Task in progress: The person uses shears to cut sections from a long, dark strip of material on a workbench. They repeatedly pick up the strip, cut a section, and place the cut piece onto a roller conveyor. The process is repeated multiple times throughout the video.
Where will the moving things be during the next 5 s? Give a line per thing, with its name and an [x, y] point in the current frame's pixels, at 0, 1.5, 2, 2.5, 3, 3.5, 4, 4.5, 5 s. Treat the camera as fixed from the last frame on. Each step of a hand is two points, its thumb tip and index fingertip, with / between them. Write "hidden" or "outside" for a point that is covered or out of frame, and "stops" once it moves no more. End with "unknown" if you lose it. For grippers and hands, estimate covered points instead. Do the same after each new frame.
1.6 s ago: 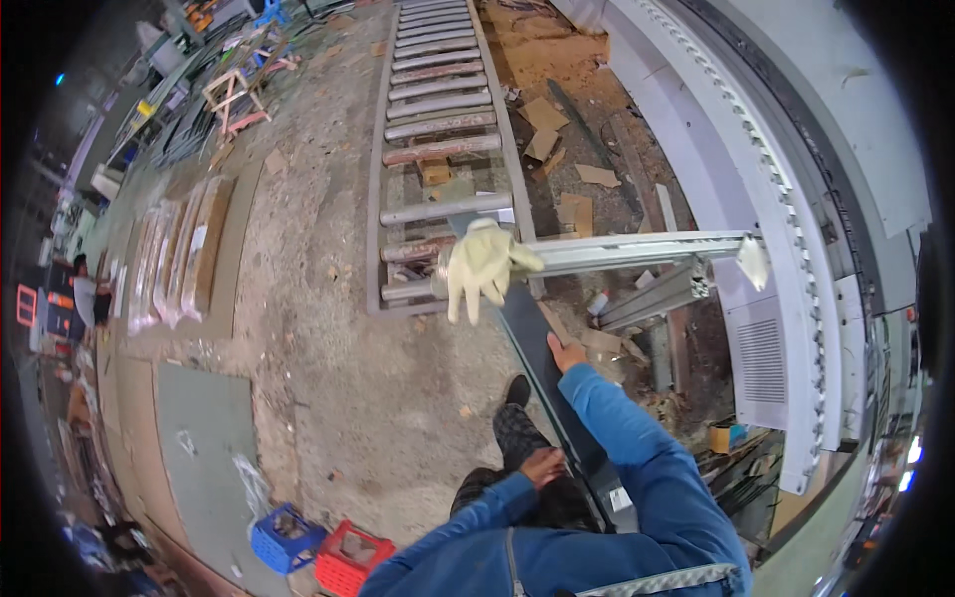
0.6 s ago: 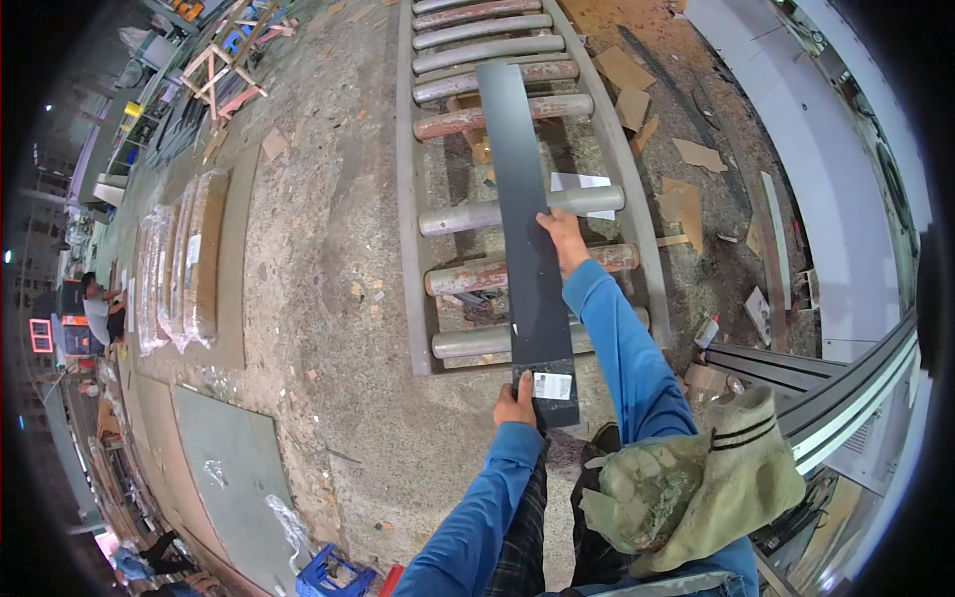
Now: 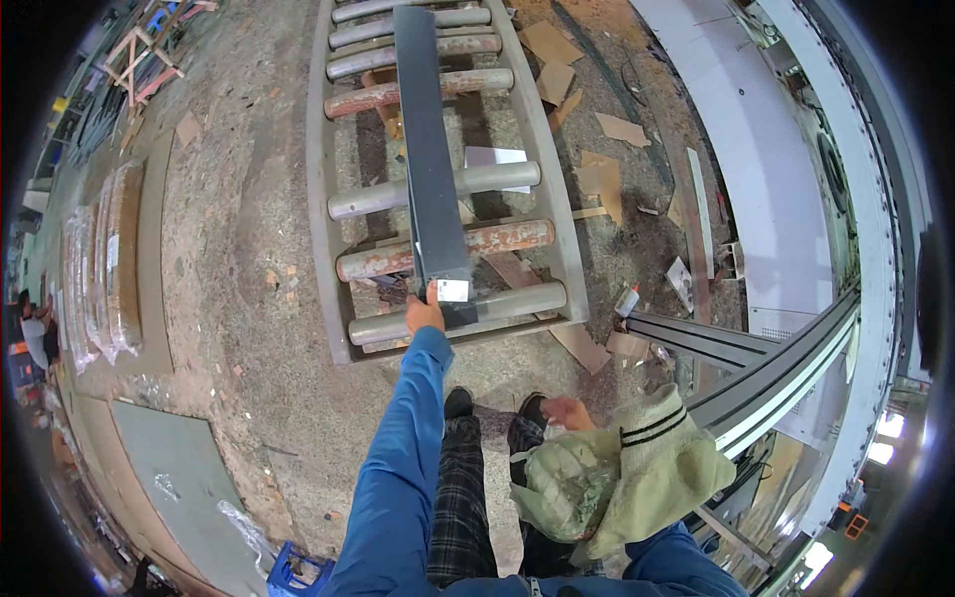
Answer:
long dark panel with white label: [428, 161] [463, 81] stops
metal shears: hidden outside outside outside outside outside outside [814, 567] [813, 563]
left hand: [433, 281]/[418, 300] [611, 478]/[595, 481] [727, 516]/[715, 515] [704, 491]/[694, 478] [763, 565]/[754, 561] [749, 582]/[740, 580] [792, 548]/[783, 546] [809, 538]/[801, 531] [856, 490]/[849, 484]
right hand: [547, 405]/[541, 403] [576, 566]/[571, 561] [638, 573]/[631, 575] outside outside outside [755, 591]/[755, 591] [791, 559]/[797, 562] [790, 556]/[797, 557]

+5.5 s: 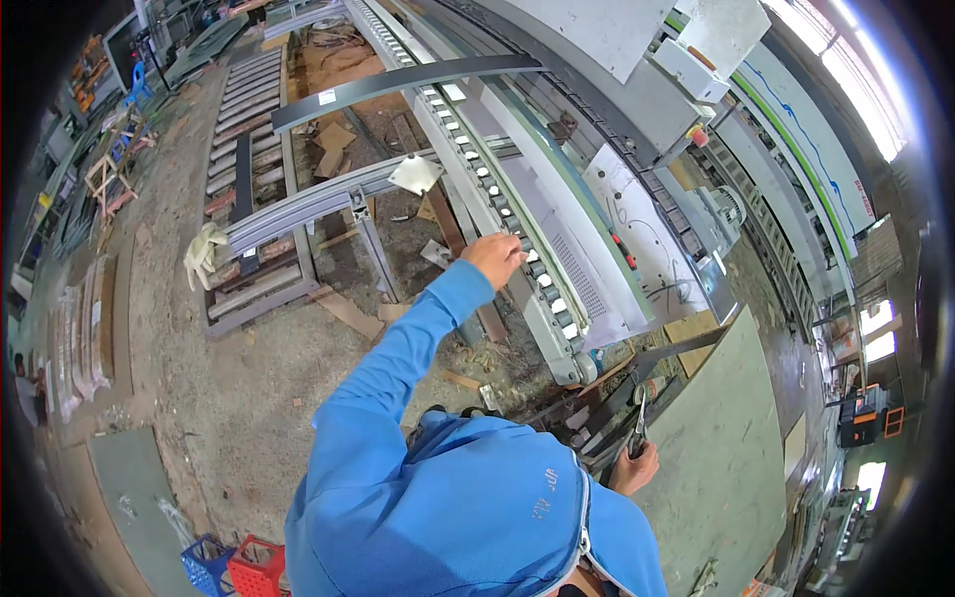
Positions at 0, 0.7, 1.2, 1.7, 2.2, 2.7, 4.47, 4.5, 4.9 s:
metal shears: [639, 430] [644, 428] [648, 421] [658, 433] [661, 435] [665, 440] [725, 504] stops
long dark panel with green edge: [400, 79] [436, 98] [450, 126] [474, 159] [519, 192] [558, 255] [573, 471] [573, 470] [557, 457]
left hand: [519, 252]/[513, 249] [458, 124]/[445, 116] [432, 111]/[412, 119] [460, 141]/[434, 146] [485, 170]/[456, 179] [515, 230]/[483, 240] [419, 508]/[396, 516] [418, 508]/[396, 516] [399, 497]/[381, 506]
right hand: [628, 451]/[643, 445] [628, 453]/[641, 449] [626, 455]/[641, 451] [627, 449]/[644, 455] [624, 439]/[643, 455] [632, 447]/[645, 457] [707, 506]/[716, 503] stops

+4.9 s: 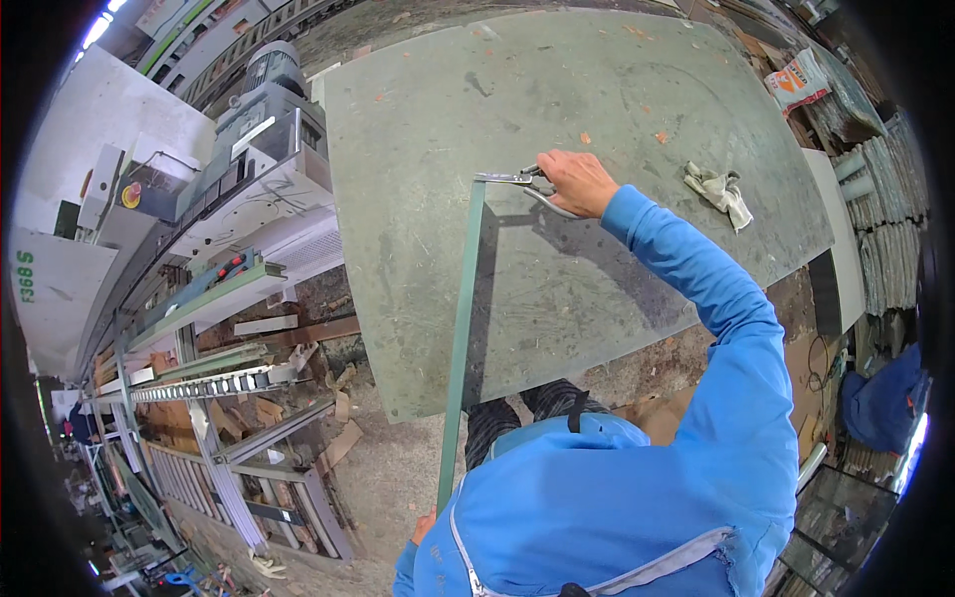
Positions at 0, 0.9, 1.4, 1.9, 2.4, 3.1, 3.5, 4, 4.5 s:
metal shears: [525, 179] [526, 180] [551, 166] [566, 168] [576, 172] [574, 174] [602, 162] [594, 206] [638, 285]
long dark panel with green edge: [463, 331] [464, 330] [471, 341] [478, 337] [479, 334] [477, 333] [477, 326] [526, 240] [582, 195]
long dark panel with green edge: [127, 385] [127, 385] [127, 385] [127, 385] [127, 385] [127, 385] [127, 385] [127, 385] [201, 372]
left hand: [436, 507]/[446, 520] [438, 510]/[442, 521] [426, 527]/[400, 539] [427, 523]/[407, 532] [420, 525]/[407, 531] [418, 525]/[406, 532] [421, 509]/[402, 517] [509, 207]/[494, 220] [205, 306]/[205, 308]
right hand: [550, 187]/[553, 172] [551, 188]/[557, 175] [571, 181]/[582, 166] [592, 177]/[597, 167] [599, 182]/[607, 171] [598, 185]/[604, 175] [621, 173]/[627, 171] [584, 224]/[605, 219] [616, 285]/[633, 292]

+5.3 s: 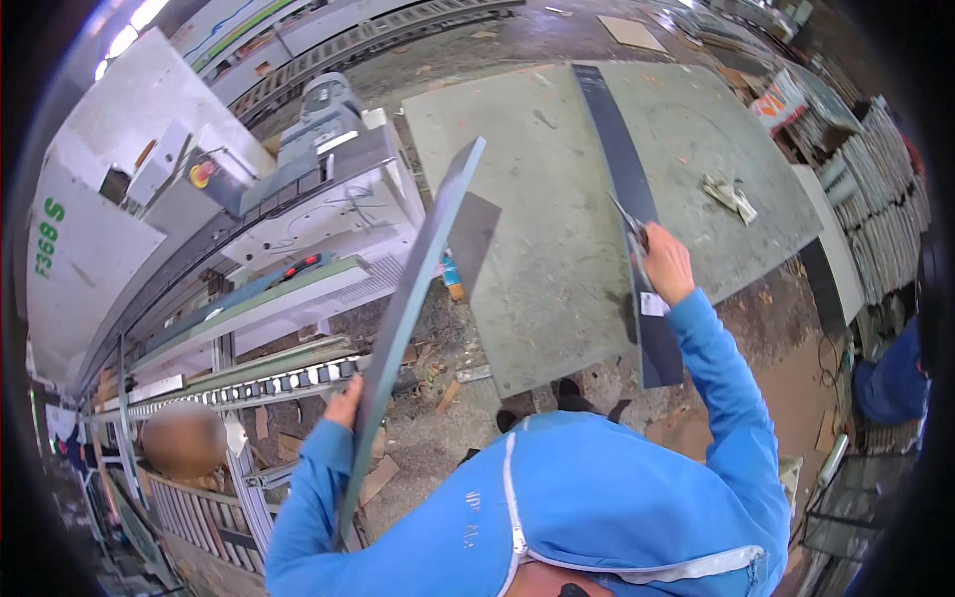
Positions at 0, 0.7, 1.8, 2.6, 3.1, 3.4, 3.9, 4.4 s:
metal shears: [636, 230] [571, 211] [534, 188] [576, 206] [580, 205] [610, 178] [707, 305] [715, 329]
long dark panel with green edge: [397, 328] [497, 343] [528, 327] [526, 337] [523, 337] [524, 326] [598, 204] [647, 203]
left hand: [356, 382]/[357, 384] [464, 474]/[471, 493] [467, 480]/[470, 498] [518, 498]/[498, 506] [515, 497]/[498, 506] [513, 475]/[493, 481] [562, 148]/[557, 157] [578, 128]/[570, 125]
right hand: [641, 249]/[650, 241] [589, 224]/[595, 209] [528, 207]/[535, 213] [597, 218]/[601, 202] [603, 209]/[605, 205] [628, 186]/[630, 185] [697, 308]/[709, 311] [704, 330]/[708, 337]

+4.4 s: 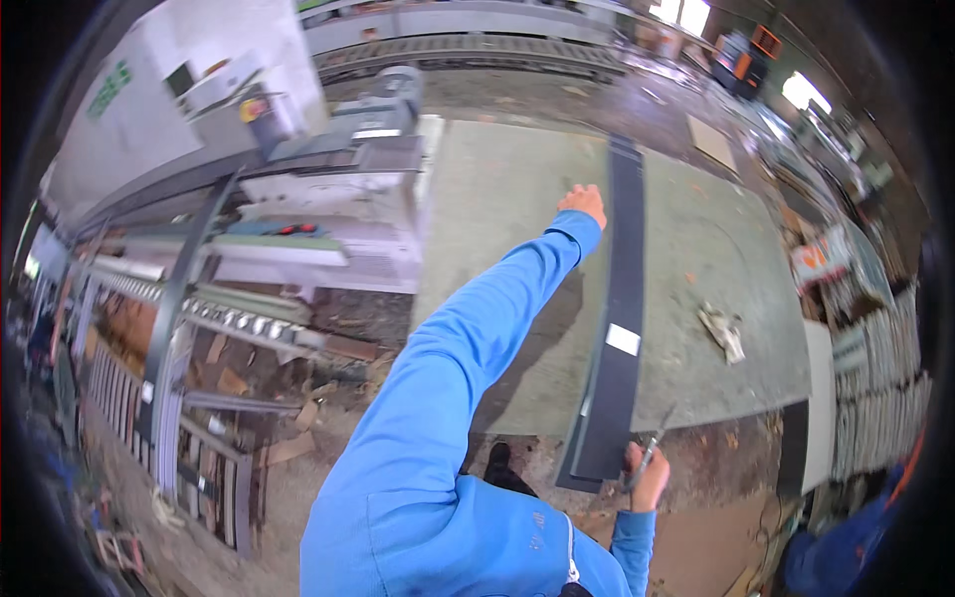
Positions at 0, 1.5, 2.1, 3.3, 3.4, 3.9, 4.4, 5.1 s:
metal shears: [646, 452] [588, 394] [625, 253] [567, 293] [567, 293] [572, 298] stops
long dark panel with green edge: [170, 303] [268, 263] [442, 377] [452, 392] [453, 393] [446, 394] stops
left hand: [592, 207]/[586, 201] [265, 259]/[263, 275] [340, 420]/[341, 440] [365, 505]/[368, 525] [366, 504]/[369, 526] [360, 507]/[363, 530] stops
right hand: [633, 448]/[636, 457] [573, 389]/[584, 402] [594, 259]/[593, 261] [582, 306]/[593, 299] [582, 306]/[594, 299] [585, 312]/[596, 305] [585, 314]/[593, 304] [583, 321]/[591, 312]

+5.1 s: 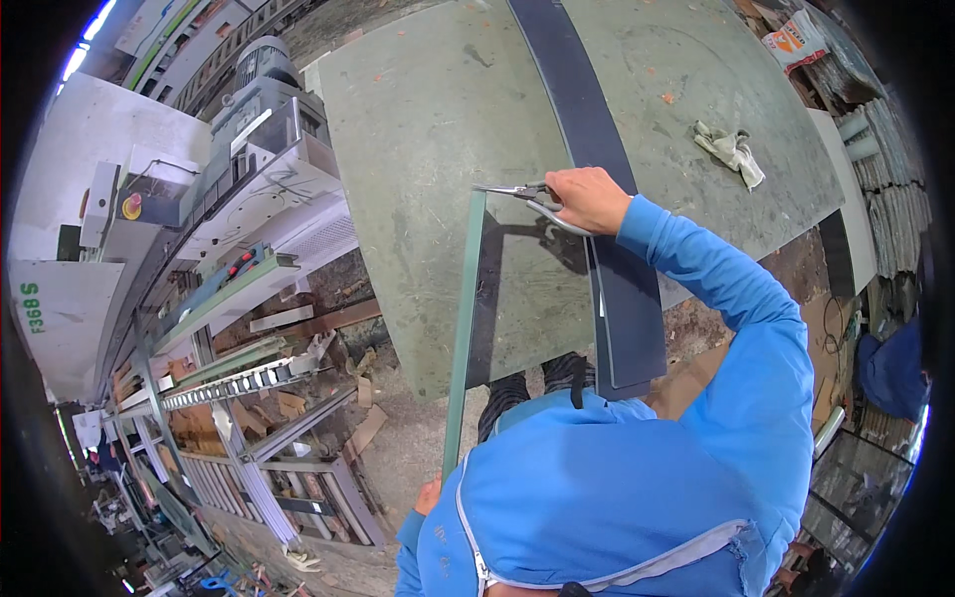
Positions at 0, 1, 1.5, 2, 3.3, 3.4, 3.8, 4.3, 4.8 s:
metal shears: [530, 194] [527, 192] [528, 190] [546, 176] [625, 144] [659, 187] [695, 283] [724, 264] [547, 244]
long dark panel with green edge: [463, 325] [457, 327] [457, 329] [460, 333] [456, 298] [449, 287] [566, 166] [573, 147] [573, 147]
long dark panel with green edge: [155, 403] [155, 403] [155, 403] [155, 403] [155, 403] [155, 403] [155, 403] [215, 368] [250, 310]
left hand: [441, 477]/[449, 493] [447, 483]/[450, 493] [454, 485]/[455, 492] [444, 507]/[417, 508] [433, 423]/[418, 415] [427, 321]/[420, 315] [531, 76]/[523, 89] [202, 290]/[201, 308] [232, 313]/[241, 327]
right hand: [557, 206]/[563, 191] [558, 202]/[562, 186] [566, 193]/[564, 182] [578, 183]/[584, 172] [640, 167]/[646, 163] [653, 201]/[674, 198] [679, 278]/[693, 286] [715, 259]/[726, 274] [521, 252]/[531, 257]

